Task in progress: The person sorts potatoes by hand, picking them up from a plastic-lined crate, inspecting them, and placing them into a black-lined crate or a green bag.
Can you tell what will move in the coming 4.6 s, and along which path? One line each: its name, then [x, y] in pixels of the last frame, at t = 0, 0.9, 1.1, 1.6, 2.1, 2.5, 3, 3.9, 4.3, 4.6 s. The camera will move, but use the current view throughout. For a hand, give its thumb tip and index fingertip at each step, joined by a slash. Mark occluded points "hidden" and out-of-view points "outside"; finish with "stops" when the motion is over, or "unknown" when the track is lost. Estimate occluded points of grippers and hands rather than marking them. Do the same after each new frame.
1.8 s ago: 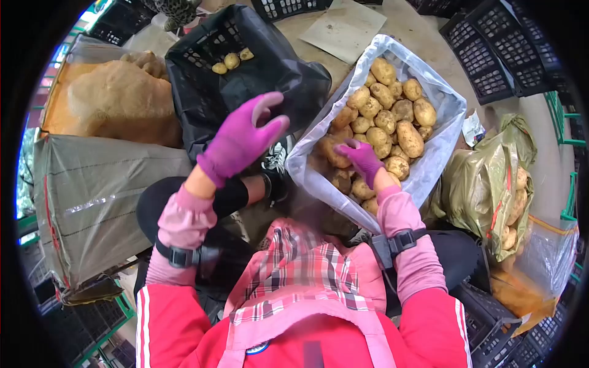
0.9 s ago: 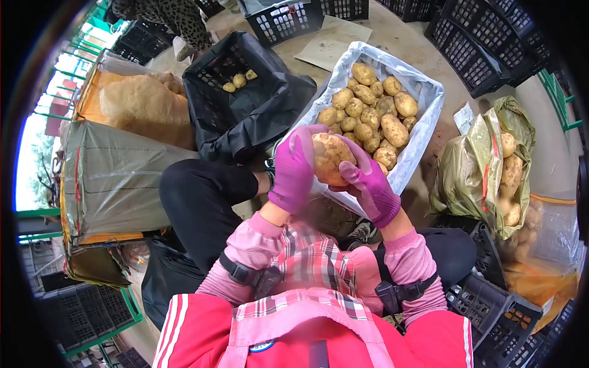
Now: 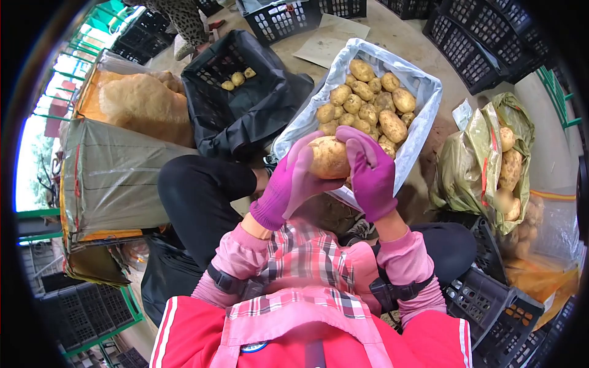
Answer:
large oval potato: [329, 157] [328, 152] [324, 151] [244, 98] [232, 107] stops
large long potato: [392, 126] [392, 126] [392, 126] [392, 126] [387, 121] [355, 109] [289, 120] [299, 127] stops
left hand: [316, 156]/[326, 137] [313, 144]/[308, 127] [311, 151]/[316, 134] [224, 95]/[241, 94] [248, 102]/[248, 91] [280, 130]/[285, 110] [279, 121]/[302, 107] [284, 113]/[293, 110] [291, 121]/[295, 106] [282, 119]/[285, 110]
right hand: [342, 147]/[340, 132] [326, 163]/[340, 128] [328, 168]/[341, 122] [327, 158]/[330, 138] [382, 131]/[396, 110] [360, 104]/[357, 98] [300, 133]/[305, 104] [290, 159]/[313, 107] [295, 159]/[318, 106] [300, 141]/[320, 104]

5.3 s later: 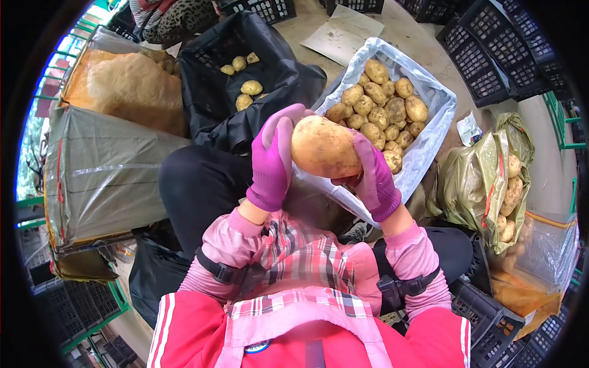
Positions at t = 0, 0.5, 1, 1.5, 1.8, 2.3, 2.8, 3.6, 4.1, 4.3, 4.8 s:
large long potato: [326, 147] [292, 134] hidden hidden hidden hidden hidden hidden [227, 80] stops
large mud-patched potato: hidden hidden hidden [383, 178] [389, 170] [337, 111] [286, 111] [292, 143] [321, 168] [330, 170] [316, 168]
left hand: [290, 122]/[302, 109] [267, 116]/[270, 105] [272, 87]/[268, 75] [387, 185]/[398, 180] [389, 169]/[389, 166] [314, 88]/[333, 100] [290, 124]/[300, 105] [288, 124]/[308, 99] [308, 133]/[320, 130] [322, 158]/[331, 140] [311, 158]/[324, 134]
right hand: [364, 133]/[338, 132] [318, 174]/[319, 174] [308, 178]/[312, 169] [335, 86]/[336, 86] [373, 80]/[373, 81] [346, 117]/[372, 107] [239, 147]/[245, 129] [299, 165]/[313, 133] [301, 185]/[342, 148] [313, 188]/[356, 151] [312, 190]/[334, 154]

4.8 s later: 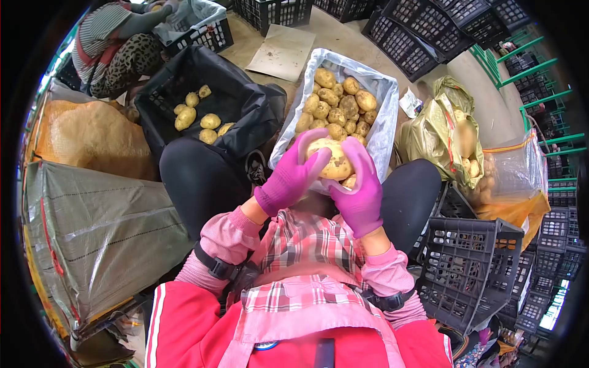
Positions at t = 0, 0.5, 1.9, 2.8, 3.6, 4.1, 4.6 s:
large mud-patched potato: [330, 160] [338, 158] [320, 175] [198, 100] [201, 113] [208, 93] [208, 93]
speckled potato: [226, 129] [226, 129] [226, 129] [226, 129] [226, 129] [229, 129] [228, 142]
left hand: [325, 154]/[327, 133] [319, 148]/[328, 132] [322, 174]/[330, 153] [213, 141]/[208, 142] [208, 150]/[204, 146] [230, 139]/[224, 124] [230, 146]/[226, 139]
right hand: [330, 180]/[344, 144] [340, 184]/[362, 141] [371, 158]/[362, 145] [351, 109]/[342, 98] [329, 106]/[321, 98] [334, 109]/[325, 101] [343, 114]/[332, 105]

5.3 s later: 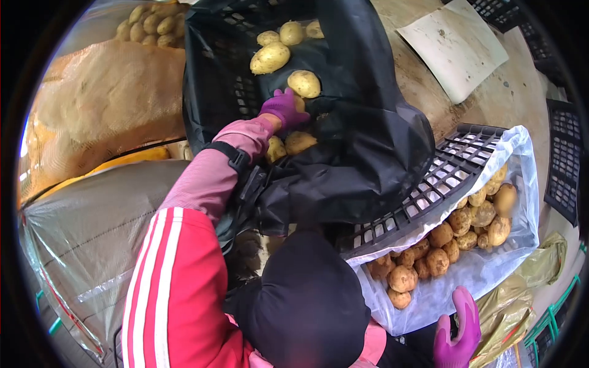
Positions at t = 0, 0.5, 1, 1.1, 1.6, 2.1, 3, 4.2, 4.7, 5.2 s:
large oval potato: [296, 104] [335, 145] [328, 142] stops
medium oval potato: [304, 84] [304, 84] [311, 85] [316, 83] [359, 143] [361, 141] hidden hidden hidden hidden
round pale potato: hidden hidden hidden hidden hidden hidden [391, 367] outside outside outside
left hand: [308, 117]/[287, 94] [329, 155]/[342, 130] [321, 92]/[310, 69] [325, 96]/[314, 74] [351, 145]/[357, 124] [357, 136]/[357, 121] [351, 366]/[367, 345] outside outside/[413, 365] outside/[405, 353]
right hand: [446, 322]/[457, 295] [444, 325]/[455, 296] [443, 315]/[454, 291] [443, 315]/[454, 291] [440, 318]/[452, 294] [431, 331]/[450, 306] outside/[411, 351] outside outside outside

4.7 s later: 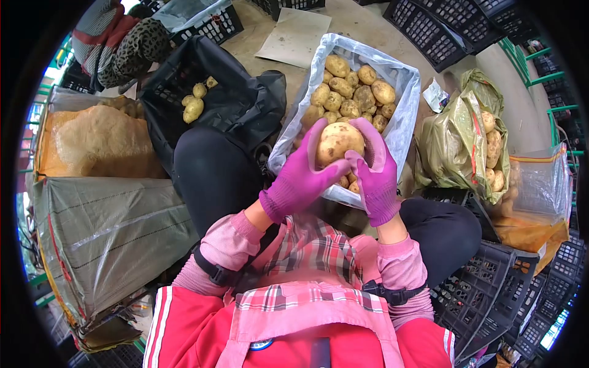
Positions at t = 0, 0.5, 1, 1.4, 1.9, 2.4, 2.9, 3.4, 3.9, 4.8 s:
round pale potato: [340, 145] [338, 145] [329, 154] [208, 98] [182, 124] [215, 78] stops
round yellow potato: hidden hidden hidden hidden hidden [322, 123] [330, 131] [311, 133] [312, 140] [248, 103]
left hand: [343, 164]/[327, 121] [316, 136]/[331, 137] [322, 150]/[330, 136] [178, 100]/[191, 94] [181, 109]/[180, 109] [268, 116]/[270, 108] [289, 120]/[302, 113] [259, 109]/[286, 107] [275, 119]/[292, 126] [215, 99]/[236, 97]
right hand: [347, 151]/[357, 124] [339, 167]/[359, 117] [349, 157]/[348, 136] [317, 142]/[312, 127] [353, 134]/[353, 127] [303, 123]/[314, 105] [300, 130]/[316, 96] [329, 105]/[335, 85] [285, 116]/[285, 107] [352, 122]/[355, 120]

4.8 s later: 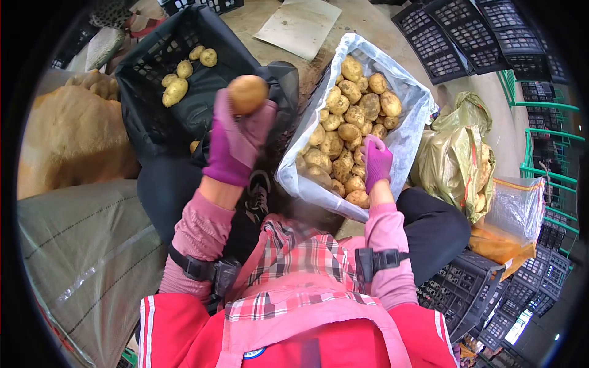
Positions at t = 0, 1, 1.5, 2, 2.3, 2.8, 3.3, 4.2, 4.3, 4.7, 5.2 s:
round yellow potato: [247, 94] [200, 91] stops
round blemished potato: [366, 150] [332, 132] [341, 130] [344, 131] [348, 127] [342, 128] [345, 129] hidden hidden hidden hidden
left hand: [230, 94]/[255, 94] [324, 135]/[319, 116] [327, 120]/[336, 127] [329, 132]/[329, 118] [335, 125]/[337, 108] [338, 125]/[336, 107] [342, 134]/[342, 101] [34, 206]/[39, 144] [153, 114]/[188, 74] [312, 107]/[313, 103] [316, 103]/[318, 101]
right hand: [366, 137]/[367, 133] [339, 134]/[334, 116] [336, 147]/[349, 109] [337, 150]/[357, 105] [344, 137]/[356, 104] [352, 139]/[363, 103] [363, 138]/[360, 111] [402, 137]/[387, 114] [434, 126]/[420, 104] [342, 132]/[350, 124] [324, 123]/[340, 118]

